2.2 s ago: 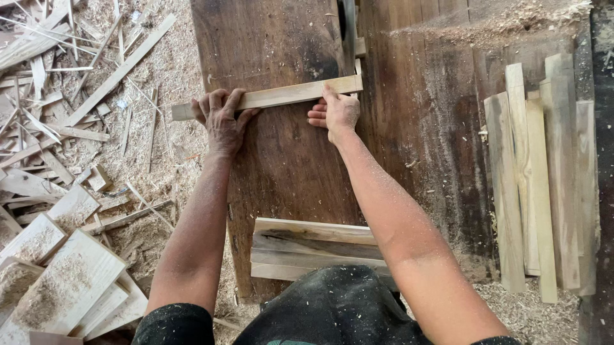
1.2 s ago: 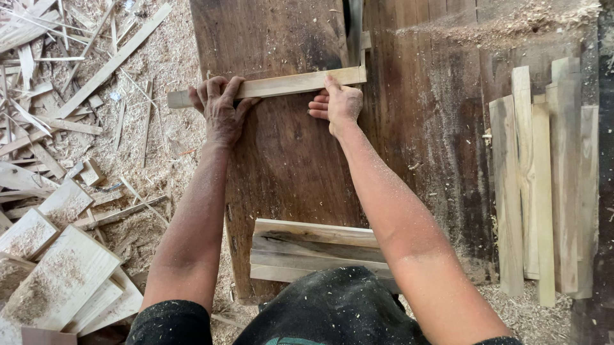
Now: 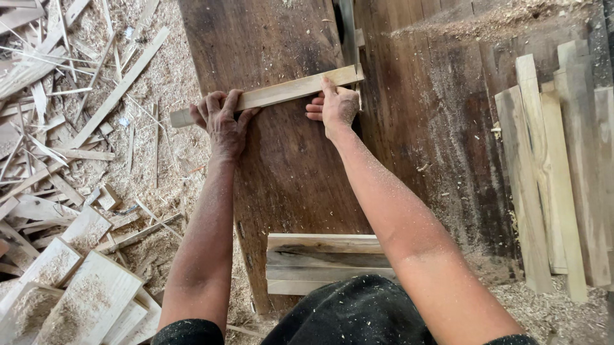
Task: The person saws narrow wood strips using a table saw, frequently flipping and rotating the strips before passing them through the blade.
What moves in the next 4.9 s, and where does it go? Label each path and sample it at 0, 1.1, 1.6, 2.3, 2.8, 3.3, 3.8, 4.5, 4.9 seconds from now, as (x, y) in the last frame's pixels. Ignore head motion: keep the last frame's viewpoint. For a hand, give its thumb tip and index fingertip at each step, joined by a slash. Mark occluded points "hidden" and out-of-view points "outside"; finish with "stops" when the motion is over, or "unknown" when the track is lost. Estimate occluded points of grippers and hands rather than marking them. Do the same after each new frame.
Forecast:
narrow pale wood strip: (266, 96) (245, 145) (374, 102) (303, 145) (285, 121) (280, 101) (278, 97) (276, 93) (275, 93)
left hand: (256, 112)/(241, 94) (228, 165)/(222, 148) (288, 203)/(265, 165) (258, 186)/(259, 166) (253, 149)/(234, 129) (248, 127)/(232, 108) (246, 121)/(229, 103) (245, 116)/(229, 98) (245, 115)/(229, 97)
right hand: (326, 77)/(319, 94) (317, 182)/(323, 196) (334, 173)/(319, 154) (334, 160)/(335, 175) (338, 112)/(332, 126) (334, 88)/(326, 103) (334, 83)/(325, 96) (330, 77)/(321, 93) (331, 76)/(321, 92)

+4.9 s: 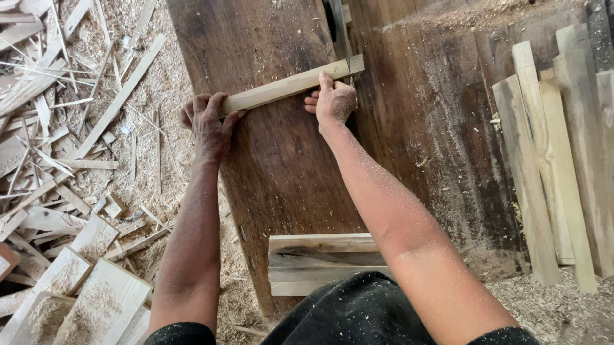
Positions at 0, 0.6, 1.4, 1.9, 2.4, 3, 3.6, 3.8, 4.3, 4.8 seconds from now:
narrow pale wood strip: (272, 91) (305, 178) (352, 262) (355, 261) (356, 263) (338, 268) stops
narrow yellowish wood strip: (568, 186) (568, 186) (574, 164) (588, 186) (591, 191) (297, 179) (265, 133) (265, 119) (264, 113) (264, 113)
left hand: (243, 114)/(226, 97) (275, 204)/(267, 184) (333, 271)/(320, 241) (334, 268)/(324, 242) (331, 267)/(320, 242) (272, 197)/(269, 186) (245, 154)/(232, 135) (242, 139)/(230, 121) (242, 133)/(232, 117) (244, 132)/(232, 115)
right hand: (324, 70)/(316, 86) (425, 187)/(427, 188) (560, 185)/(590, 185) (574, 182)/(597, 191) (567, 182)/(597, 175) (334, 171)/(320, 190) (324, 112)/(318, 128) (321, 100)/(316, 114) (319, 95)/(315, 105) (319, 94)/(315, 107)

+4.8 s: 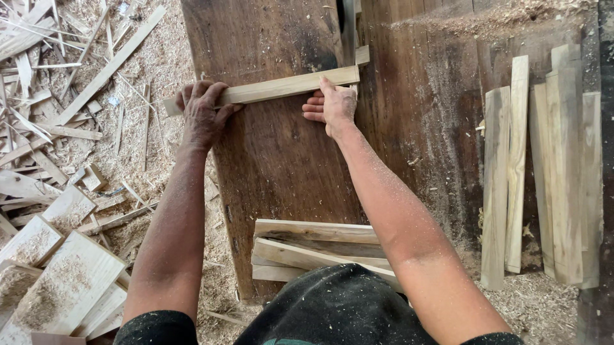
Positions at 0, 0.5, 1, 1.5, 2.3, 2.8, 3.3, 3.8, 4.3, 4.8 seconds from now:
narrow yellowish wood strip: (262, 91) (260, 85) (259, 83) (258, 81) (255, 74) (203, 79) (277, 132) (278, 98) (274, 85) (271, 82)
left hand: (238, 109)/(227, 89) (235, 105)/(226, 84) (232, 102)/(223, 80) (235, 102)/(221, 80) (236, 97)/(220, 77) (201, 123)/(179, 111) (250, 161)/(246, 139) (249, 116)/(244, 95) (247, 103)/(242, 82) (246, 99)/(241, 79)
right hand: (323, 77)/(316, 90) (323, 71)/(315, 86) (323, 69)/(315, 85) (321, 66)/(314, 79) (321, 53)/(313, 71) (234, 164)/(257, 107) (317, 127)/(309, 142) (334, 86)/(327, 102) (328, 68)/(321, 79) (326, 67)/(318, 78)

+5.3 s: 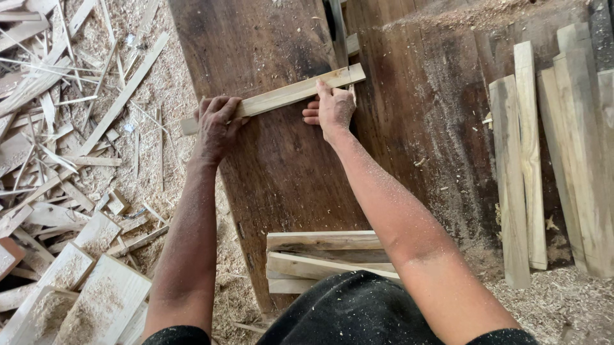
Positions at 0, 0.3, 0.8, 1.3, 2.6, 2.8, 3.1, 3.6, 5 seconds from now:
narrow yellowish wood strip: (273, 100) (272, 98) (266, 96) (322, 242) (352, 243) stops
narrow cream wood strip: (531, 155) (531, 155) (531, 155) (527, 157) (287, 149) (284, 130) (280, 112) (278, 104) (257, 108)
left hand: (245, 119)/(241, 101) (244, 115)/(240, 97) (245, 113)/(239, 97) (291, 259)/(292, 244) (263, 168)/(259, 149) (258, 151)/(240, 130) (254, 134)/(237, 117) (249, 128)/(235, 110) (245, 123)/(228, 112)
right hand: (320, 80)/(316, 91) (321, 79)/(315, 92) (320, 73)/(313, 87) (505, 164)/(527, 164) (335, 139)/(332, 155) (332, 119)/(327, 132) (325, 95)/(321, 108) (325, 90)/(321, 101) (309, 102)/(307, 112)

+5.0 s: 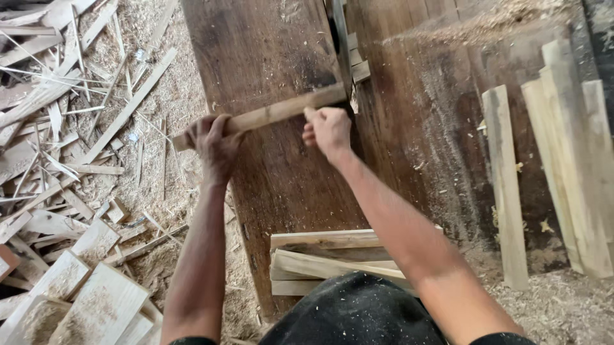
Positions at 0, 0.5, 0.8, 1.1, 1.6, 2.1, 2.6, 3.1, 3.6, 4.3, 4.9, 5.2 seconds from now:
narrow cream wood strip: (260, 117) (310, 113) (296, 152) (293, 145) (281, 128) (279, 124) (279, 120) (279, 116) (278, 117) (277, 114) (295, 188) (349, 254)
left hand: (248, 131)/(234, 120) (286, 198)/(260, 154) (267, 173)/(267, 154) (263, 164)/(256, 147) (251, 148)/(240, 132) (249, 142)/(238, 123) (249, 140)/(239, 122) (248, 136)/(238, 120) (245, 137)/(235, 119) (247, 135)/(237, 118) (255, 207)/(250, 191) (324, 289)/(316, 243)
right hand: (308, 110)/(306, 120) (299, 148)/(306, 129) (330, 148)/(328, 157) (337, 132)/(333, 144) (324, 115)/(321, 127) (322, 111)/(318, 123) (321, 109)/(318, 120) (320, 105)/(317, 116) (319, 104)/(316, 111) (320, 99)/(316, 109) (400, 175)/(399, 180) (493, 186)/(518, 182)

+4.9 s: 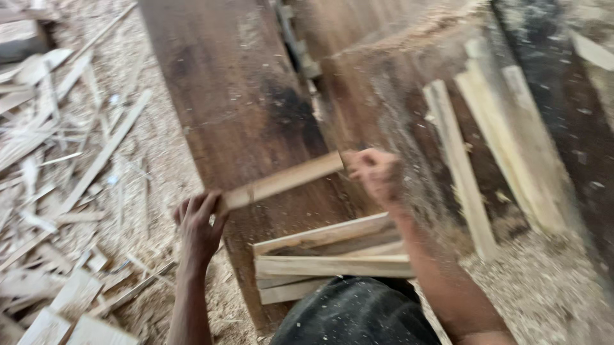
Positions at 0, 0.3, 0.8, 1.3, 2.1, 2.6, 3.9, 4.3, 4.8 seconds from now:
narrow cream wood strip: (265, 187) (326, 242) (324, 250) stops
narrow greyish wood strip: (460, 170) (450, 155) (453, 78) (278, 180) (278, 180) (271, 186) (274, 175) (271, 176) (256, 171)
left hand: (229, 210)/(221, 195) (306, 273)/(292, 232) (333, 224)/(299, 176) (242, 214)/(233, 197) (246, 211)/(228, 196) (245, 215)/(228, 200) (241, 208)/(219, 196) (238, 207)/(214, 196) (229, 200)/(206, 187)
right hand: (353, 153)/(355, 159) (439, 154)/(459, 146) (413, 132)/(392, 109) (322, 166)/(324, 183) (315, 166)/(314, 175) (313, 166)/(313, 178) (308, 158)/(309, 169) (305, 160)/(306, 170) (292, 156)/(292, 167)

